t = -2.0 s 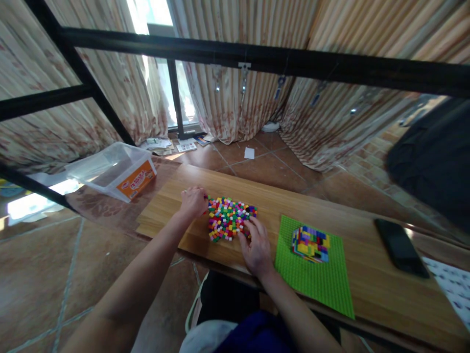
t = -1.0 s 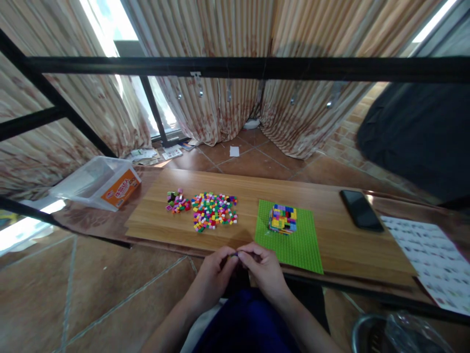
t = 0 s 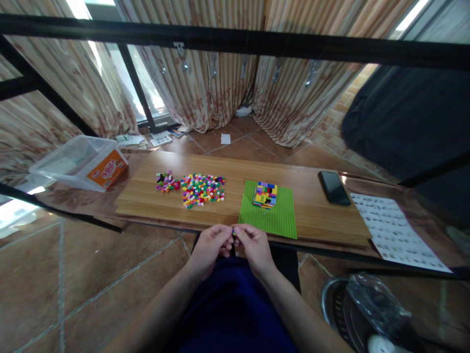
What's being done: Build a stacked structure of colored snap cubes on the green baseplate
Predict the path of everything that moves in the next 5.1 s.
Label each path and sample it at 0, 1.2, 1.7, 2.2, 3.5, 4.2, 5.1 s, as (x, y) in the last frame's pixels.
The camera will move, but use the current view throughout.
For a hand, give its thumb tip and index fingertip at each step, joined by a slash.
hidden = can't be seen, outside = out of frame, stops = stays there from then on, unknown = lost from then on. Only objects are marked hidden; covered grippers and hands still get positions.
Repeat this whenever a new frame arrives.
left hand: (235, 229)/(233, 236) (211, 191)/(213, 194) (209, 194)/(211, 190) (227, 208)/(225, 204) (221, 209)/(218, 212) (221, 215)/(220, 218) (208, 208)/(210, 213)
right hand: (235, 227)/(231, 229) (236, 217)/(234, 223) (235, 220)/(232, 223) (234, 207)/(230, 211) (218, 207)/(216, 209) (219, 211)/(219, 217) (219, 203)/(219, 207)

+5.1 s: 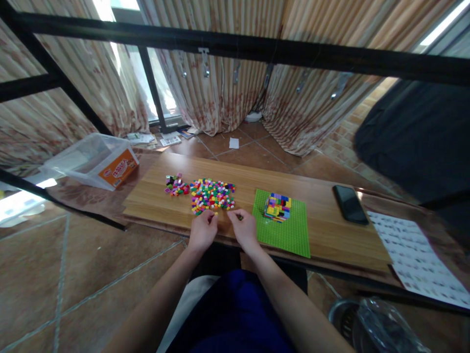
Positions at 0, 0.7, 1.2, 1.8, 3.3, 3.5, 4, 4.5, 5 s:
lime green snap cube: hidden hidden hidden hidden (298, 219) (299, 216) (293, 209) stops
left hand: (218, 217)/(219, 222) (212, 213)/(216, 210) (199, 215)/(202, 210) (204, 210)/(206, 206) (233, 212)/(231, 216) stops
right hand: (230, 212)/(229, 216) (232, 212)/(228, 212) (216, 227)/(211, 232) (227, 221)/(220, 224) (302, 218)/(298, 214) (304, 216)/(300, 215) (294, 209)/(292, 209) (289, 209)/(290, 208) (292, 206)/(292, 208)

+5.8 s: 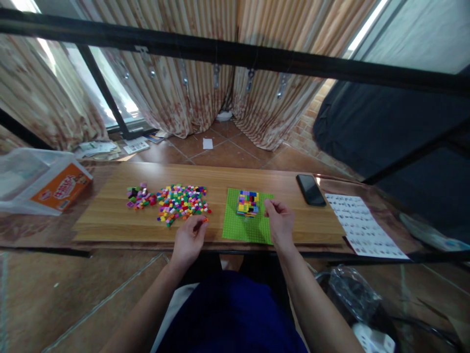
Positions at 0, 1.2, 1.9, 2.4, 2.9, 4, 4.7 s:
green baseplate with cube structure: (249, 216) (249, 216) (249, 216) (249, 216) (249, 216) (256, 209) (251, 212)
left hand: (207, 223)/(208, 223) (251, 216)/(254, 204) (255, 217)/(256, 203) (257, 221)/(255, 206) (248, 227)/(247, 211) (205, 226)/(208, 219) (205, 228)/(208, 220)
right hand: (263, 201)/(263, 205) (257, 205)/(252, 202) (258, 200)/(259, 198) (255, 200)/(257, 199) unknown

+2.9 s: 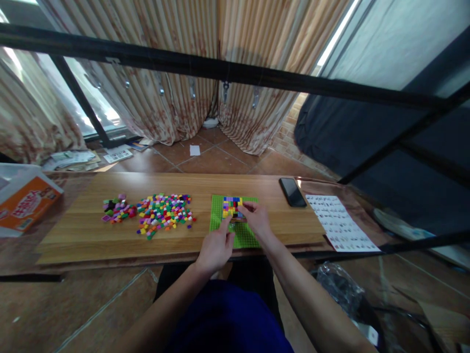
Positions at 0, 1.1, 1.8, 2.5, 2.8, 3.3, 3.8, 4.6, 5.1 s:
left hand: (232, 233)/(231, 217) (189, 236)/(192, 227) (189, 237)/(193, 228) (163, 233)/(168, 225) (148, 228)/(151, 222) (148, 229)/(150, 221) (149, 228)/(150, 221) (159, 216)/(161, 214) (162, 219)/(162, 223)

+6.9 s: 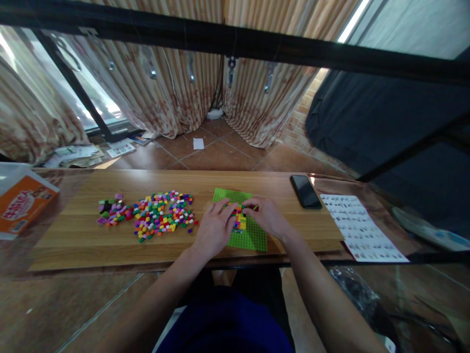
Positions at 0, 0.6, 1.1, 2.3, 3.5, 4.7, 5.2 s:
blue snap cube: hidden hidden hidden hidden (206, 236) (257, 211) (248, 206)
left hand: (234, 217)/(238, 206) (240, 220)/(243, 209) (190, 224)/(194, 213) (141, 208)/(143, 208) (203, 233)/(200, 233) (182, 209)/(184, 209) (181, 209)/(181, 209)
right hand: (244, 210)/(240, 210) (243, 210)/(239, 211) (260, 218)/(259, 213) (257, 236)/(258, 233) (206, 243)/(203, 235) (258, 215)/(253, 208) (248, 209)/(245, 207)

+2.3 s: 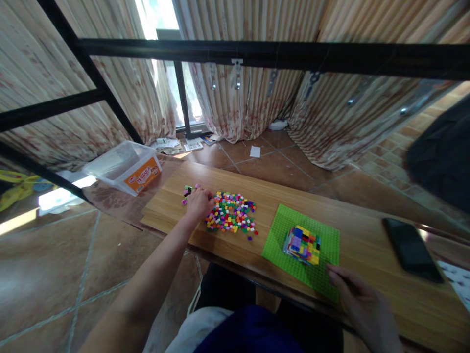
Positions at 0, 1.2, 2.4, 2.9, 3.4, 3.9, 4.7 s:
blue snap cube: hidden (286, 254) (339, 246) (326, 235) (320, 236) stops
left hand: (212, 199)/(212, 199) (288, 250)/(280, 248) (249, 212)/(248, 213) (249, 212)/(246, 212) (270, 220)/(270, 217) (300, 241)/(325, 239) (297, 240)/(311, 230)
right hand: (330, 275)/(327, 270) (283, 260)/(281, 250) (341, 252)/(332, 240) (328, 240)/(321, 235) (322, 240)/(318, 233) (320, 239)/(315, 234) (318, 243)/(315, 235)

